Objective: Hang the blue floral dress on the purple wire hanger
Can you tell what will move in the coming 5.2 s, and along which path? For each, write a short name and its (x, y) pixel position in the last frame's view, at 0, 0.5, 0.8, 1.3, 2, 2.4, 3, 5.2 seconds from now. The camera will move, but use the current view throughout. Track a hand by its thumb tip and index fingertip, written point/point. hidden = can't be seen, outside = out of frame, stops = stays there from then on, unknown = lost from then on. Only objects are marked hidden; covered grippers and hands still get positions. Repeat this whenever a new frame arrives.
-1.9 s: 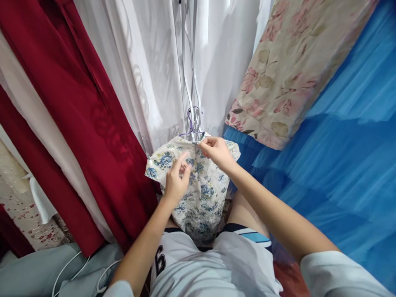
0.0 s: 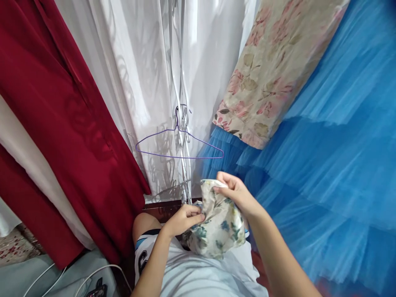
blue floral dress: (217, 223) (223, 218) (227, 214) (204, 186) (184, 177) (183, 179) (182, 182) (184, 184)
left hand: (205, 217)/(204, 224) (215, 227)/(214, 203) (208, 213)/(213, 208) (194, 179)/(191, 182) (136, 152)/(141, 150) (154, 136)/(153, 134) (154, 141)/(155, 140) (173, 189)/(178, 185)
right hand: (215, 189)/(225, 188) (229, 193)/(223, 187) (240, 188)/(231, 177) (209, 130)/(209, 134) (194, 138)/(194, 140) (216, 137)/(205, 149) (225, 161)/(222, 162) (194, 202)/(193, 202)

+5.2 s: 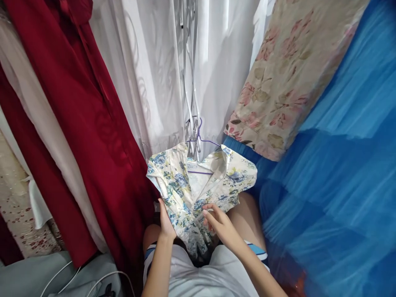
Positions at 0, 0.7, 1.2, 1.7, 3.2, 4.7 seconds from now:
blue floral dress: (193, 194) (197, 185) (197, 189) (197, 186) (196, 181) (205, 188)
left hand: (183, 198)/(188, 195) (198, 215)/(193, 206) (186, 214)/(179, 206) (202, 217)/(202, 211) (198, 223)/(200, 222) (164, 175)/(167, 178)
right hand: (203, 212)/(203, 213) (210, 202)/(209, 213) (207, 204)/(211, 217) (199, 208)/(203, 219) (205, 158)/(203, 165) (196, 187)/(197, 194)

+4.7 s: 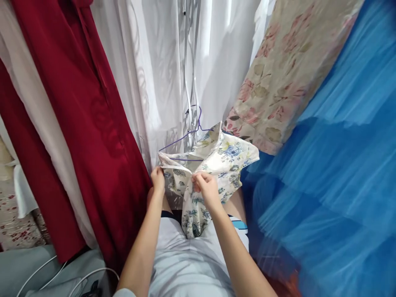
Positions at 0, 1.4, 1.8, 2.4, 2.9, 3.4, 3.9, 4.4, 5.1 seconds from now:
blue floral dress: (203, 177) (226, 206) (235, 219) (239, 227) (202, 186) (192, 192) (188, 187) (199, 181) (199, 179)
left hand: (161, 166)/(164, 169) (223, 191)/(233, 176) (226, 205)/(230, 194) (227, 218)/(231, 213) (167, 183)/(165, 180) (158, 174)/(155, 175) (159, 152)/(160, 153) (176, 146)/(182, 140) (158, 144)/(160, 145)
right hand: (194, 174)/(194, 182) (235, 180)/(231, 182) (238, 180)/(224, 180) (248, 179)/(232, 171) (221, 151)/(225, 161) (209, 157)/(212, 163) (206, 162)/(213, 170) (242, 144)/(237, 144) unknown

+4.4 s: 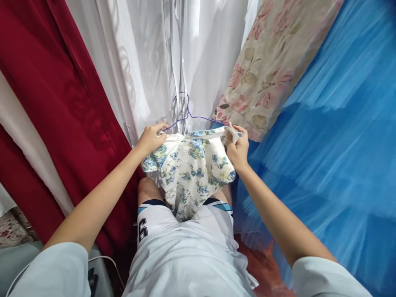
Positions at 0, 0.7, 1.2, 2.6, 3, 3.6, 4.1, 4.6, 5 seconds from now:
blue floral dress: (188, 169) (189, 168) (185, 166) (178, 167) (174, 172) (178, 172) stops
purple wire hanger: (190, 121) (190, 121) (190, 121) hidden (167, 125) stops
left hand: (164, 135)/(170, 129) (146, 133)/(148, 135) (140, 139)/(143, 140) unknown

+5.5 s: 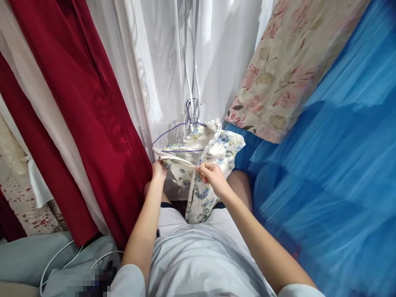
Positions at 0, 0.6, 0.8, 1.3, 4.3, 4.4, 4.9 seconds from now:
blue floral dress: (203, 169) (207, 199) (223, 209) (223, 171) (194, 172) (196, 165) (195, 174)
purple wire hanger: (186, 132) (186, 132) (186, 132) (186, 132) (207, 122) (208, 116) (198, 125)
left hand: (169, 158)/(170, 162) (216, 165)/(216, 170) (216, 172)/(220, 178) (197, 170)/(188, 176) unknown
right hand: (197, 169)/(204, 178) (211, 186)/(205, 192) (226, 179)/(220, 190) (246, 135)/(249, 139) (228, 151)/(233, 125) (229, 141)/(234, 117) (215, 160)/(215, 138)

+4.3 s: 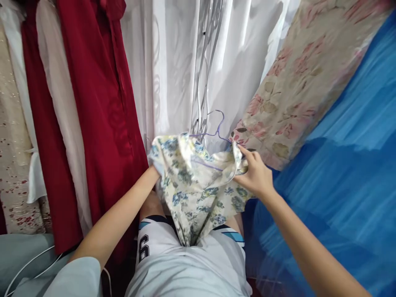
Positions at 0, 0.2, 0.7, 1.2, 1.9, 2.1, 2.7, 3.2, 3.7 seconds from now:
blue floral dress: (195, 188) (198, 181) (195, 190) (195, 186) (203, 181) (201, 182) (202, 187) stops
purple wire hanger: (215, 142) (216, 136) (207, 144) stops
right hand: (231, 171)/(238, 146) (233, 161)/(240, 139) (217, 178)/(220, 157) (194, 190)/(198, 194) (195, 191)/(195, 199) (201, 169)/(200, 174) (204, 156)/(202, 163) (210, 157)/(206, 164) (211, 162)/(208, 169)

